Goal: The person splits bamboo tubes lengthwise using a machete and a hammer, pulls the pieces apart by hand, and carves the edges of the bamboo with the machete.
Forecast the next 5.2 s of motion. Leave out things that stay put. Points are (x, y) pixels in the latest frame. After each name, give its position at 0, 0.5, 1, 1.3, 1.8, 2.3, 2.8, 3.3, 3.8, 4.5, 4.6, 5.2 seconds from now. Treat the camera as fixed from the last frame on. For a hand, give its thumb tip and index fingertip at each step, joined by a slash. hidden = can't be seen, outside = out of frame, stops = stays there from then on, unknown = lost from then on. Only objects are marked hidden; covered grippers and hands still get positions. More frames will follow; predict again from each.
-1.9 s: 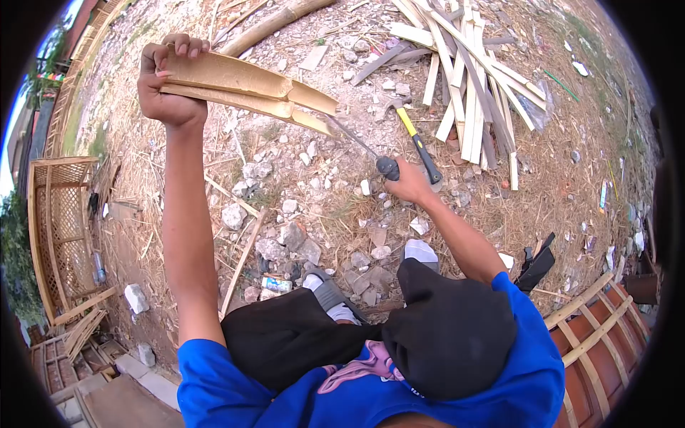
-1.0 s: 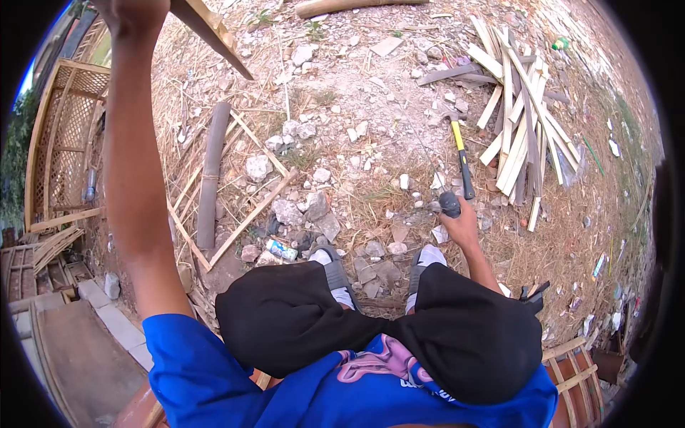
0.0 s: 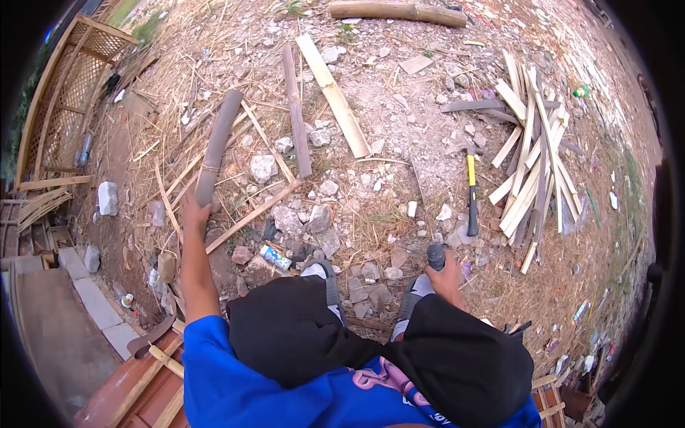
machete with black wrapped handle: (427, 219) (424, 213) (461, 180) (649, 145) hidden hidden (594, 78) (554, 89) (547, 100) (610, 145) (623, 159) (577, 124)
brown bamboo half-tube: (218, 144) (220, 140) (339, 4) (573, 95) hidden (595, 92) (561, 127) (539, 118) (555, 132) (515, 113) (494, 103) (549, 139)
left hand: (211, 204)/(190, 186) (210, 215)/(190, 200) (231, 124)/(205, 102) (330, 119)/(312, 83) (374, 123)/(361, 75) (601, 76)/(583, 12) (523, 85)/(510, 48) (519, 77)/(508, 45) (519, 80)/(506, 49) (531, 69)/(518, 47) (545, 59)/(529, 37) (484, 109)/(477, 84)
right hand: (427, 266)/(437, 253) (422, 266)/(434, 251) (446, 237)/(455, 222) (609, 169)/(609, 151) unknown

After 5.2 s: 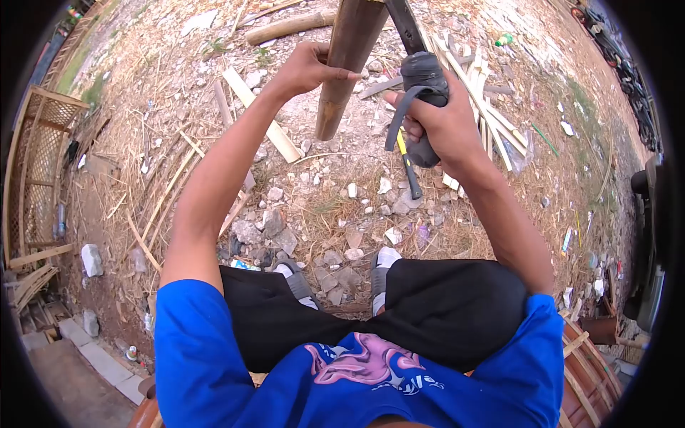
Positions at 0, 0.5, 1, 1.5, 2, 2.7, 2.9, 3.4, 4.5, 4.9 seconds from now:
machete with black wrapped handle: (413, 45) (397, 60) (401, 50) (436, 49) (420, 45) (418, 45) (417, 48) (464, 40) (427, 50) (402, 49)
brown bamboo half-tube: (346, 64) (359, 69) (362, 62) (381, 63) (370, 60) (375, 63) (373, 63) (376, 36) (369, 53) (357, 56)
left hand: (357, 77)/(351, 60) (370, 95)/(366, 63) (371, 76)/(368, 64) (369, 86)/(360, 54) (383, 70)/(376, 61) (385, 82)/(380, 66) (385, 87)/(378, 72) (385, 59)/(380, 41) (364, 88)/(345, 48) (372, 67)/(365, 57)
right hand: (395, 99)/(398, 77) (386, 113)/(392, 90) (388, 100)/(395, 78) (412, 98)/(417, 84) (402, 95)/(409, 78) (397, 95)/(404, 81) (396, 98)/(403, 82) (414, 88)/(425, 74) (405, 97)/(411, 82) (384, 101)/(391, 84)

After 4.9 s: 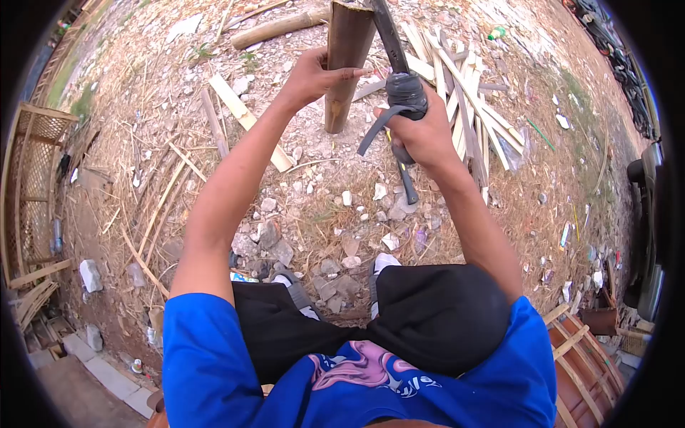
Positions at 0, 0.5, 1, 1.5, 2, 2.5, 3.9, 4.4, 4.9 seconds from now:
machete with black wrapped handle: (396, 57) (388, 61) (414, 37) (391, 81) (404, 93) (415, 94) (405, 90) (398, 82) (496, 55)
brown bamboo half-tube: (347, 62) (342, 63) (351, 55) (353, 76) (353, 75) (361, 73) (362, 70) (358, 68) (343, 78)
left hand: (363, 74)/(355, 63) (358, 75)/(348, 65) (372, 56)/(360, 45) (371, 109)/(364, 87) (357, 100)/(354, 90) (364, 102)/(357, 89) (366, 94)/(363, 82) (362, 89)/(358, 81) (377, 33)/(373, 25)
right hand: (377, 115)/(384, 96) (371, 114)/(377, 93) (391, 100)/(403, 86) (379, 135)/(385, 115) (383, 147)/(396, 132) (401, 152)/(407, 134) (396, 147)/(401, 128) (389, 130)/(395, 113) (453, 84)/(457, 76)

